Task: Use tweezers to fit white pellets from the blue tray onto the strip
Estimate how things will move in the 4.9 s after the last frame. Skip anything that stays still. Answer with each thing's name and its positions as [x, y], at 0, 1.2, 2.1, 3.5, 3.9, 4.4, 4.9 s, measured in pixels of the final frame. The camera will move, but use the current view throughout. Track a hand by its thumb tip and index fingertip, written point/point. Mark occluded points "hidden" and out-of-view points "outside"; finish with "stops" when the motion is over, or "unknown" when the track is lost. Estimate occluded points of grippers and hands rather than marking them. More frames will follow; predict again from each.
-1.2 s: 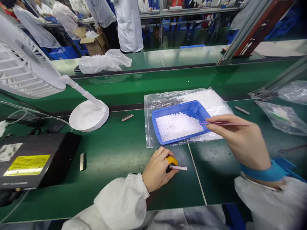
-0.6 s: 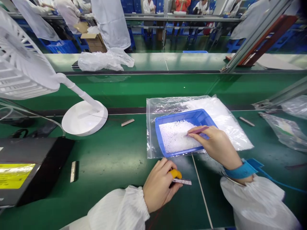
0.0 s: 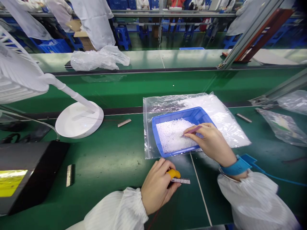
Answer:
pink tweezers: [193, 131] [193, 181] [193, 181] [191, 178] [192, 179] [192, 181] [194, 183]
left hand: [179, 182]/[180, 177] [181, 185]/[173, 180] stops
right hand: [185, 134]/[186, 134] [185, 182]/[180, 180] [187, 181]/[182, 180] [185, 179]/[180, 179] [183, 180]/[180, 180] [183, 181]/[179, 181] [185, 182]/[181, 184]

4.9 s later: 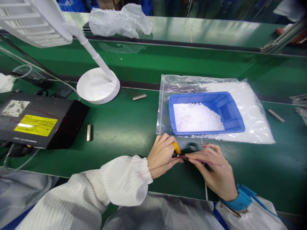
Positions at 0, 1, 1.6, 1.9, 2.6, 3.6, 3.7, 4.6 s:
pink tweezers: [202, 161] [196, 160] [231, 161] [219, 123] [204, 117] [215, 118] [232, 133] [202, 160]
right hand: [191, 159]/[188, 159] [187, 158]/[184, 158] [207, 157]/[204, 151] [206, 125]/[204, 122] [194, 119]/[194, 118] [202, 121]/[199, 120] [209, 134]/[205, 130] [193, 160]/[189, 157]

